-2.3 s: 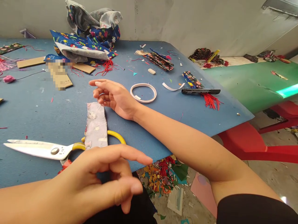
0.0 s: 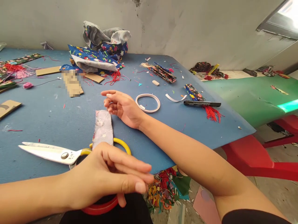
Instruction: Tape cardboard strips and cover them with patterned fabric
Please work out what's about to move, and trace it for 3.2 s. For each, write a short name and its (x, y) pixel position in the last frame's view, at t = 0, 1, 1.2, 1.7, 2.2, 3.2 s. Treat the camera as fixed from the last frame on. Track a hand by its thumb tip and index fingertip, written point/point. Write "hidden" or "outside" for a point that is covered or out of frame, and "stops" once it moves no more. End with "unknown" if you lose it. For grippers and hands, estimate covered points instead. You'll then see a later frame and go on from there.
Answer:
left hand: (146, 183)/(152, 168) (141, 158)/(146, 147) (140, 153)/(147, 147) (138, 154)/(138, 160) (138, 148)/(137, 155) (135, 140)/(145, 145)
right hand: (106, 95)/(102, 94) (106, 95)/(102, 94) (105, 95)/(102, 94) (106, 95)/(102, 95) (105, 95)/(104, 96) (102, 92)/(101, 101)

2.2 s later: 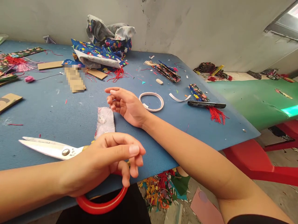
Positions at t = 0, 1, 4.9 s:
left hand: (143, 147)/(142, 154) (140, 138)/(150, 144) (111, 104)/(116, 102)
right hand: (109, 91)/(107, 92) (106, 88)/(104, 97) (144, 145)/(130, 158)

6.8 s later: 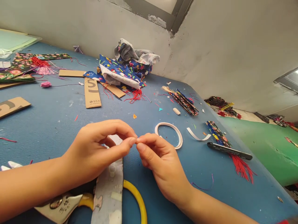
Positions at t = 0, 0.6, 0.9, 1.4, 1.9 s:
left hand: (134, 139)/(136, 143) (136, 133)/(131, 136) (136, 129)/(136, 134) (129, 128)/(136, 131) (137, 133)/(135, 134)
right hand: (138, 144)/(137, 144) (142, 138)/(139, 139) (143, 133)/(139, 135) (143, 131)/(140, 133) (144, 129)/(139, 132)

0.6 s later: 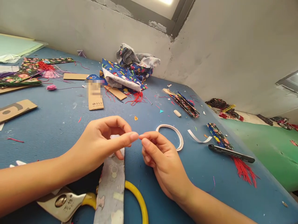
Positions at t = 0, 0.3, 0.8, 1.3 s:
left hand: (138, 134)/(133, 137) (138, 130)/(137, 136) (132, 130)/(138, 133) (139, 135)/(137, 135)
right hand: (143, 139)/(141, 140) (144, 134)/(140, 136) (145, 132)/(141, 134) (145, 131)/(141, 133)

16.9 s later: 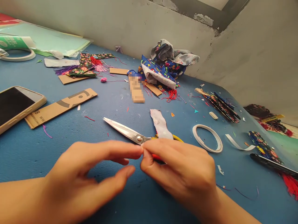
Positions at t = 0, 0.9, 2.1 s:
left hand: (130, 170)/(140, 154) (131, 147)/(126, 142) (129, 148)/(131, 154)
right hand: (147, 148)/(143, 156) (141, 149)/(137, 147) (148, 146)/(139, 155)

